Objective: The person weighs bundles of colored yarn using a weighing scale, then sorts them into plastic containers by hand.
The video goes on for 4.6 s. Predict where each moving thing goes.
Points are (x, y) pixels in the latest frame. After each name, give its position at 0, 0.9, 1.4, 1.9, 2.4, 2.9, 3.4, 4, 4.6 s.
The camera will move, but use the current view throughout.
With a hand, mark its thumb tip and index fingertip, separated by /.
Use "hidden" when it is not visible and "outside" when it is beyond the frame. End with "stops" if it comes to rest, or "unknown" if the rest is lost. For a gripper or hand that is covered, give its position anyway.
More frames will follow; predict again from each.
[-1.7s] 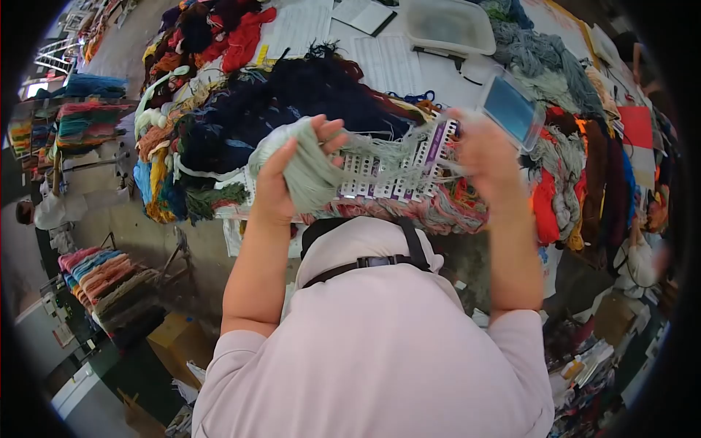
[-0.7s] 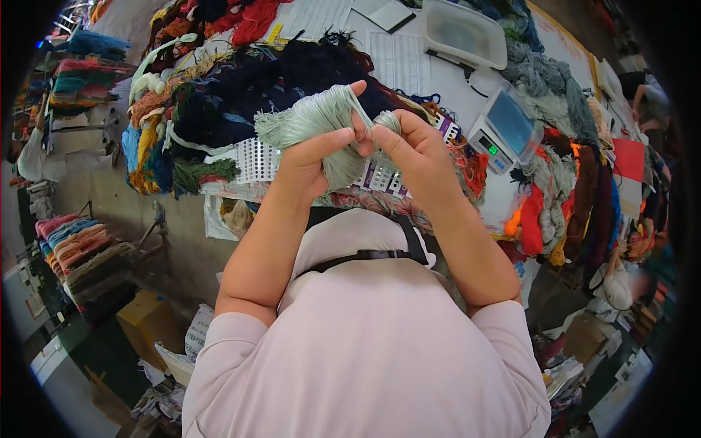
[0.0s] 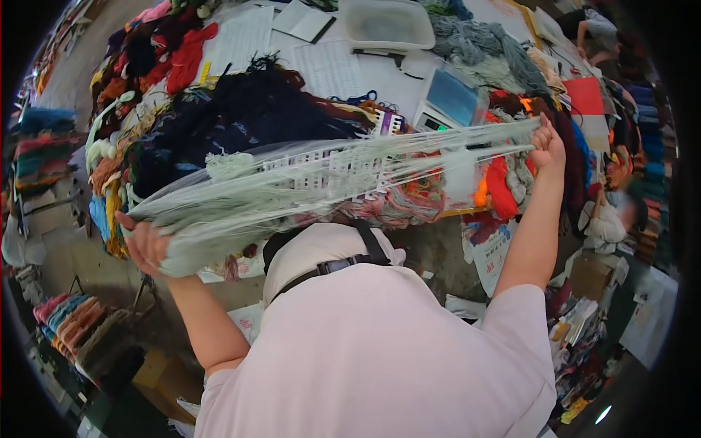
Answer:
large pale green yarn hank: (214, 219) (248, 165) (276, 165) (278, 166) (270, 163) (246, 170) (205, 182) (267, 159) (305, 153)
small bunch of pale green yarn strands: (471, 142) (370, 160) (387, 149) (391, 139) (457, 164) (477, 198) (540, 220) (585, 153) (469, 93)
left hand: (131, 242)/(128, 212) (280, 156)/(281, 149) (336, 154)/(329, 151) (346, 163)/(340, 156) (316, 144)/(310, 136) (230, 166)/(232, 171) (165, 192)/(160, 198) (182, 160)/(190, 126) (245, 145)/(247, 144)
right hand: (548, 118)/(540, 112) (397, 149)/(395, 149) (350, 156)/(355, 160) (377, 141)/(382, 145) (523, 152)/(512, 142) (554, 191)/(551, 194) (600, 220)/(597, 227) (661, 147)/(654, 135) (502, 95)/(499, 98)

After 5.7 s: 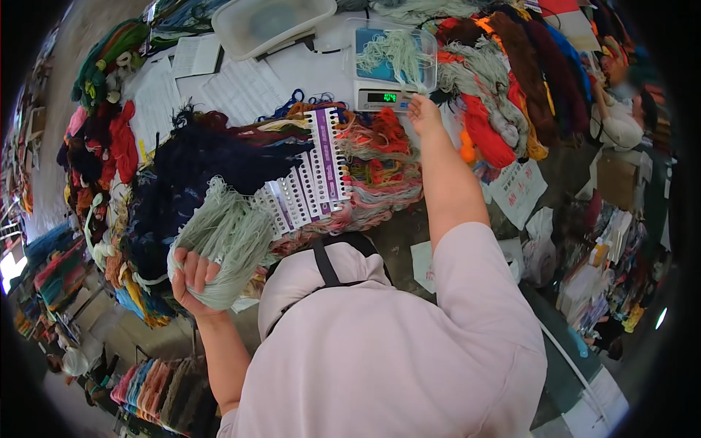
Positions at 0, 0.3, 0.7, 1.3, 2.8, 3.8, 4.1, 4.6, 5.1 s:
large pale green yarn hank: (222, 243) (208, 257) (187, 290) (181, 325) (175, 314) (166, 300) (170, 305) (183, 303) (192, 302)
small bunch of pale green yarn strands: (392, 55) (392, 56) (225, 236) (207, 274) (205, 256) (200, 247) (213, 227) (503, 81) (417, 116)
left hand: (177, 270)/(177, 260) (174, 287)/(176, 255) (208, 278)/(214, 259) (210, 328)/(173, 280) (200, 317)/(179, 275) (189, 300)/(180, 272) (181, 319)/(194, 269) (160, 315)/(165, 285) (188, 299)/(204, 271)
right hand: (415, 94)/(415, 96) (412, 84)/(416, 87) (229, 278)/(229, 267) (225, 329)/(226, 323) (217, 304)/(215, 301) (203, 298)/(208, 293) (209, 259)/(210, 260) (610, 85)/(610, 86) (388, 149)/(373, 119)

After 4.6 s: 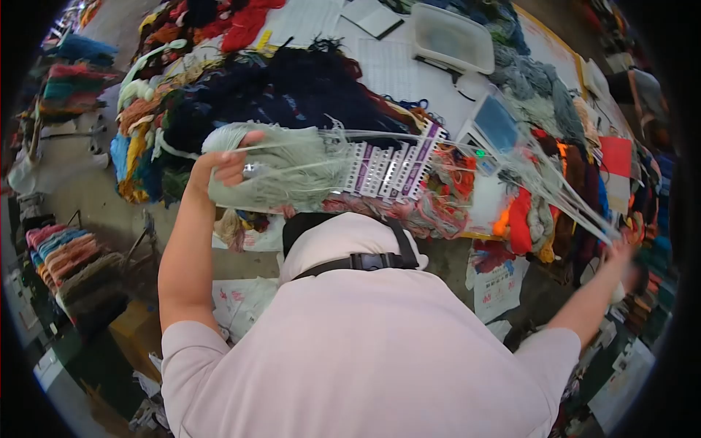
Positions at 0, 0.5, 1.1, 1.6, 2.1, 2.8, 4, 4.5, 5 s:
large pale green yarn hank: (268, 164) (291, 168) (310, 175) (318, 201) (305, 204) (318, 189) (222, 156) (202, 169) (330, 146)
small bunch of pale green yarn strands: (553, 192) (538, 164) (378, 132) (409, 128) (343, 171) (376, 171) (517, 201) (580, 234) (565, 125)
left hand: (231, 155)/(262, 135) (299, 160)/(329, 152) (321, 193)/(349, 179) (311, 186)/(340, 141) (312, 188)/(342, 135) (363, 217)/(375, 155) (102, 149)/(101, 148) (110, 159)/(114, 120) (293, 132)/(295, 134)
right hand: (622, 230)/(622, 230) (529, 167)/(521, 149) (368, 153)/(369, 152) (423, 113)/(403, 117) (361, 203)/(369, 188) (380, 207)/(375, 208) (586, 224)/(585, 232) (624, 230)/(623, 230) (632, 139)/(627, 141)

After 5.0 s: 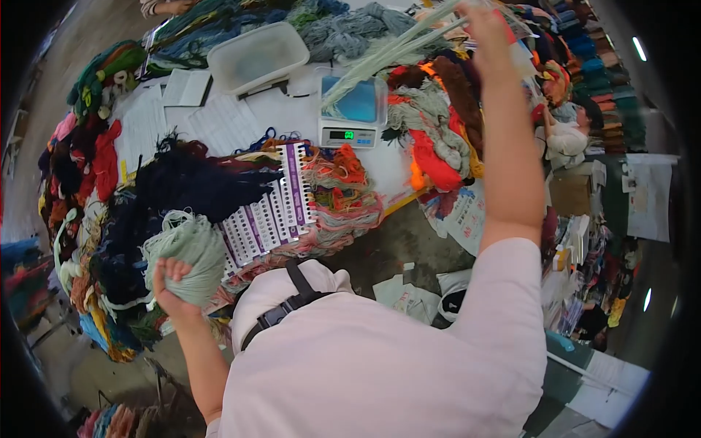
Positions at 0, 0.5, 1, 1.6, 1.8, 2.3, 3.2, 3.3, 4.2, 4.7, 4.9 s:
large pale green yarn hank: (188, 255) (192, 239) (210, 219) (189, 233) (182, 241) (163, 277) (166, 271) (164, 271) (132, 310) (172, 254) (195, 242)
small bunch of pale green yarn strands: (383, 57) (340, 98) (340, 98) (332, 97) (257, 165) (209, 226) (211, 218) (212, 220) (430, 155) (432, 58) (379, 59)
left hand: (157, 266)/(159, 266) (172, 256)/(174, 255) (202, 235)/(200, 234) (201, 230)/(206, 230) (214, 232)/(223, 222) (198, 263)/(193, 232) (200, 267)/(196, 247) (191, 271)/(193, 242) (72, 350)/(64, 333) (123, 265)/(128, 269) (174, 254)/(179, 260)
right hand: (465, 6)/(462, 13) (369, 153)/(365, 155) (374, 136)/(372, 138) (338, 121)/(340, 125) (236, 205)/(235, 206) (218, 263)/(215, 257) (218, 248)/(217, 248) (216, 251)/(221, 257) (486, 124)/(482, 124) outside (444, 7)/(439, 9)

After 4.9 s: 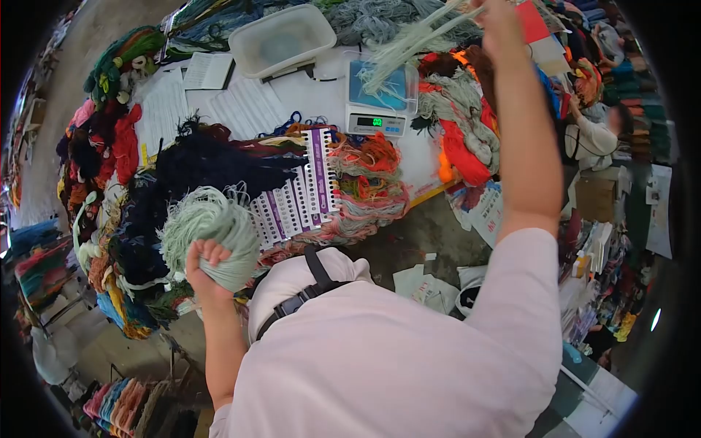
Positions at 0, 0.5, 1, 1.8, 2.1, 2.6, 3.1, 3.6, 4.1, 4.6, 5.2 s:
large pale green yarn hank: (214, 232) (220, 220) (225, 215) (178, 255) (159, 301) (152, 320) (156, 298) (151, 292) (173, 301) (165, 289) (160, 267)
small bunch of pale green yarn strands: (411, 46) (376, 84) (376, 84) (360, 88) (176, 208) (174, 274) (180, 259) (187, 245) (315, 139) (471, 166) (514, 59)
left hand: (192, 244)/(197, 250) (198, 232)/(202, 235) (207, 226)/(211, 223) (165, 272)/(172, 266) (146, 314)/(148, 305) (154, 328)/(146, 312) (164, 305)/(150, 254) (171, 297)/(156, 246) (133, 346)/(128, 333) (92, 336)/(90, 334) (103, 290)/(109, 292)
right hand: outside (410, 135)/(405, 137) (410, 122)/(408, 126) (375, 92)/(375, 95) (166, 225)/(174, 230) (191, 279)/(178, 266) (188, 288)/(189, 282) (179, 272)/(182, 268) (371, 76)/(371, 85) (544, 130)/(548, 136) (599, 26)/(587, 21)

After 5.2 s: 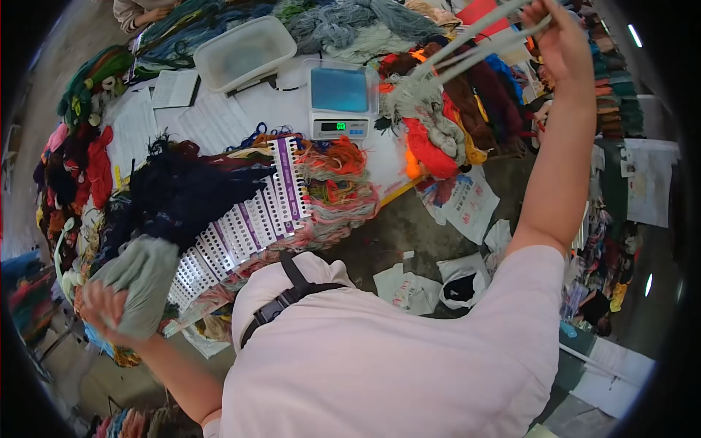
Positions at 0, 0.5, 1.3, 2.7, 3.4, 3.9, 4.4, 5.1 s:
large pale green yarn hank: (140, 283) (161, 258) (160, 278) (183, 234) (171, 247) (135, 311) (138, 311) (131, 304)
small bunch of pale green yarn strands: (466, 49) (337, 91) (340, 94) (337, 90) (340, 93) (145, 253) (153, 256) (165, 260)
left hand: (88, 309)/(95, 311) (163, 271)/(167, 277) (134, 322)/(141, 327) (143, 258)/(146, 260) (155, 261)/(165, 256) (133, 318)/(137, 307) (131, 311)/(136, 269) (152, 298)/(139, 259)
right hand: (549, 6)/(537, 3) (374, 79)/(370, 80) (374, 118)/(369, 119) (374, 120)/(372, 122) (371, 110)/(371, 113) (142, 276)/(147, 275) (169, 299)/(162, 286) (158, 285)/(160, 280)

